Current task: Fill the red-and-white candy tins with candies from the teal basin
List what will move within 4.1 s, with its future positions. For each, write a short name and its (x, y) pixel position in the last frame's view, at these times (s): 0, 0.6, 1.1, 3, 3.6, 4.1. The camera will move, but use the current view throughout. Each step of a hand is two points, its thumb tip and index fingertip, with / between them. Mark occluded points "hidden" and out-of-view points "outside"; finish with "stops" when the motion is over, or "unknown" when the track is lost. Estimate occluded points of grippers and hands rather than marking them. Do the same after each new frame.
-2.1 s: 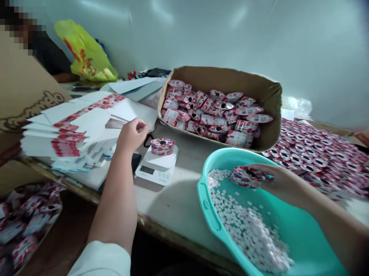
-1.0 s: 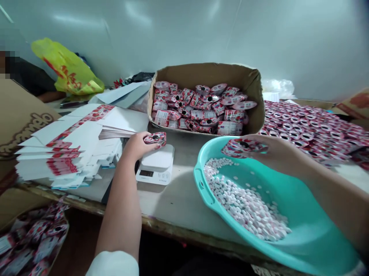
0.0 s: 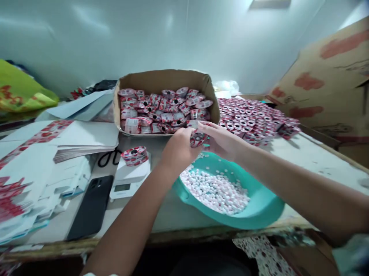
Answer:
red-and-white candy tin: (198, 138) (210, 136) (211, 138) (210, 142) (205, 145) (205, 145)
left hand: (202, 146)/(197, 135) (200, 151)/(202, 149) (202, 155)/(202, 149) (204, 158)/(201, 146) (206, 154)/(199, 150) (206, 155)/(199, 147)
right hand: (195, 126)/(195, 126) (201, 144)/(203, 129) (203, 143)/(206, 128) (201, 138)/(208, 133) (197, 135)/(200, 136) (200, 137)/(201, 135)

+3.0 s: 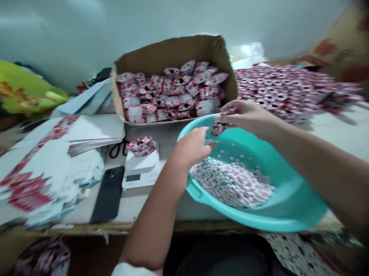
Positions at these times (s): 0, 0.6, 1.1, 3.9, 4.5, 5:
red-and-white candy tin: (222, 124) (210, 131) (213, 130) hidden (203, 150) (203, 150)
left hand: (215, 145)/(211, 130) (218, 140)/(209, 135) (218, 141)/(209, 132) (91, 127)/(82, 124) (88, 132)/(82, 129) (120, 138)/(125, 142)
right hand: (211, 121)/(219, 114) (205, 117)/(209, 119) (210, 120)/(210, 117) (205, 165)/(191, 158) (198, 185)/(196, 178) (205, 180)/(204, 175)

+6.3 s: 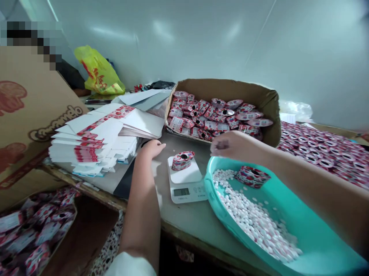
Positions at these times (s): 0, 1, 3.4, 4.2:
left hand: (166, 145)/(163, 151) (170, 144)/(166, 150) (175, 145)/(170, 142) (179, 146)/(177, 142)
right hand: (213, 153)/(214, 154) (236, 176)/(238, 179) (228, 196)/(229, 202) (237, 204)/(230, 204)

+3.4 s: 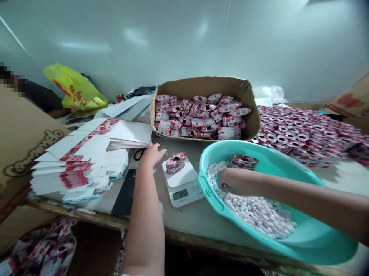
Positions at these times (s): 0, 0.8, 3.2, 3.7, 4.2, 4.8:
right hand: (223, 188)/(225, 193) (232, 193)/(226, 195) (244, 202)/(244, 206) (179, 154)/(178, 154) (177, 155)/(175, 155) (231, 208)/(217, 192)

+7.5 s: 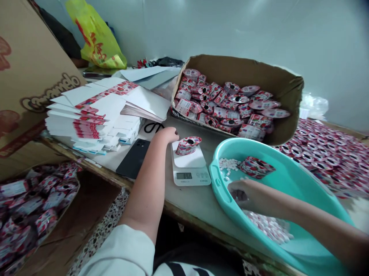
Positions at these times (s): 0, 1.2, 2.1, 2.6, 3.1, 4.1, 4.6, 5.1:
red-and-white candy tin: (257, 168) (251, 169) (268, 167) (262, 166) (262, 166) (269, 167) (273, 167) (253, 130)
red-and-white candy tin: (188, 145) (190, 142) (215, 128) (194, 142) (194, 142) outside (368, 225) (357, 225)
left hand: (179, 139)/(177, 137) (191, 152)/(189, 144) (222, 136)/(217, 128) (200, 119)/(191, 122) (184, 118)/(179, 125) outside (268, 165)/(266, 164) (256, 135)/(253, 118)

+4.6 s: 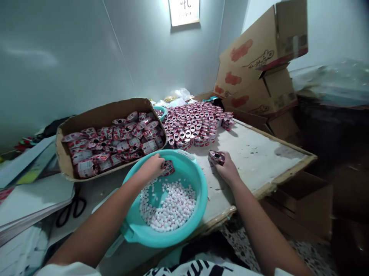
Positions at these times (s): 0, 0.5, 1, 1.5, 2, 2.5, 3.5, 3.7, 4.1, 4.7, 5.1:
red-and-white candy tin: (166, 168) (114, 177) (110, 201) stops
red-and-white candy tin: hidden hidden hidden (134, 148) (152, 182) (148, 184) (147, 185) (146, 179) (145, 180) (152, 184) (149, 182)
left hand: (163, 169)/(163, 168) (117, 179)/(112, 167) (115, 158)/(113, 152) (131, 153)/(132, 150) (147, 183)/(149, 178) (146, 179)/(143, 171) (147, 190)/(148, 183) (146, 184)/(145, 177) (147, 183)/(145, 178) (150, 190)/(152, 184) (150, 186)/(149, 181)
right hand: (211, 160)/(217, 153) (223, 161)/(226, 150) (221, 155)/(234, 143) (178, 204)/(171, 183) (161, 243)/(161, 234) unknown

